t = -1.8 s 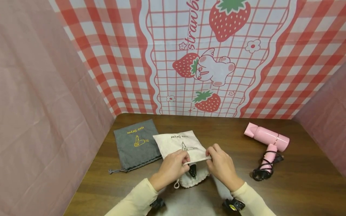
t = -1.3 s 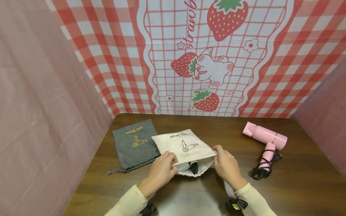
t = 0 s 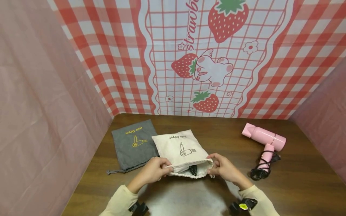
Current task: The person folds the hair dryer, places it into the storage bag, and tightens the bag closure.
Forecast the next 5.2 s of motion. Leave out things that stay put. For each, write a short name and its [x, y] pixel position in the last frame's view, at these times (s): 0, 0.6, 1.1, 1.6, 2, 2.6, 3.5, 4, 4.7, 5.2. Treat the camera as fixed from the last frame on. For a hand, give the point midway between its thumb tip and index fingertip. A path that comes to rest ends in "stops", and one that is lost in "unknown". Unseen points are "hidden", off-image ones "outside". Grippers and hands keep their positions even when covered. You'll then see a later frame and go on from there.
left hand: [176, 169] [174, 169] [174, 169] [171, 172] [168, 176] [163, 176] [168, 159] [170, 154] [158, 151] [160, 151]
right hand: [209, 164] [218, 175] [212, 174] [217, 169] [219, 162] [231, 152] [230, 149] [223, 150] [245, 146] [243, 151]

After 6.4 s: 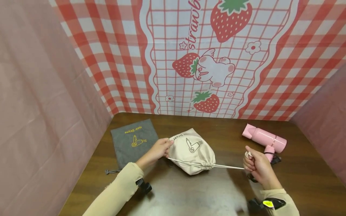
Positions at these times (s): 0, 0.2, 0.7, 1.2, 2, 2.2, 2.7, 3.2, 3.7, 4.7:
cream drawstring bag: [191, 151] [198, 149] [214, 149] stops
left hand: [174, 144] [185, 139] [198, 141] [189, 149] [189, 147] [189, 146] [190, 142] [193, 140] [198, 137] [226, 135]
right hand: [252, 153] [262, 153] [272, 159] [252, 147] [242, 150] [242, 150] [245, 151] [253, 151] [260, 152] [277, 157]

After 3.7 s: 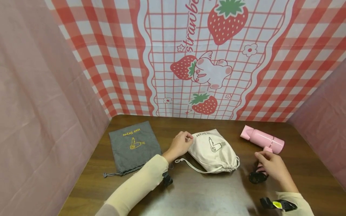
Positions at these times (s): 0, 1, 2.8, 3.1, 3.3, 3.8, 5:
pink hair dryer with black cord: [266, 147] [266, 147] [254, 153] [255, 152] [256, 150] [254, 145] [230, 144]
left hand: [196, 138] [224, 136] [238, 141] [239, 138] [237, 135] [233, 128] [207, 133]
right hand: [258, 153] [275, 158] [257, 164] [259, 163] [260, 161] [257, 158] [238, 157]

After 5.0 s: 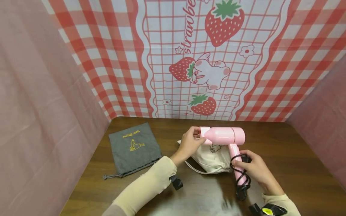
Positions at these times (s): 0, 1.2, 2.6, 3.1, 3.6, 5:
pink hair dryer with black cord: [229, 145] [208, 156] [199, 164] [193, 168] [191, 167] [191, 163]
left hand: [206, 134] [192, 150] [191, 160] [194, 162] [192, 158] [192, 150]
right hand: [237, 157] [221, 167] [213, 175] [209, 179] [209, 168] [210, 175]

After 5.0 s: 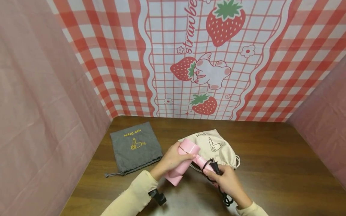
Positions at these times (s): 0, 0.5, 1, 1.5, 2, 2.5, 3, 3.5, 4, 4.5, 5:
left hand: [193, 149] [194, 146] [194, 146] [193, 146] [195, 147] [195, 148] [194, 149] [193, 149] [192, 150] [187, 149] [182, 148]
right hand: [211, 174] [210, 171] [207, 168] [206, 167] [205, 164] [203, 165] [203, 166] [204, 165] [205, 164] [204, 160] [203, 159]

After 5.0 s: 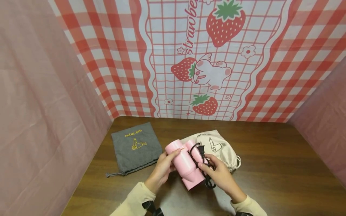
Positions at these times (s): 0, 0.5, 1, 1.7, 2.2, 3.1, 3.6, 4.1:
pink hair dryer with black cord: [189, 164] [191, 166] [193, 165] [198, 166] [200, 166] [199, 168] stops
left hand: [183, 149] [184, 151] [184, 155] [170, 150] [157, 156] [151, 162] [148, 162] [154, 158]
right hand: [203, 159] [202, 160] [206, 160] [212, 160] [214, 163] [213, 163] [212, 164] [210, 165]

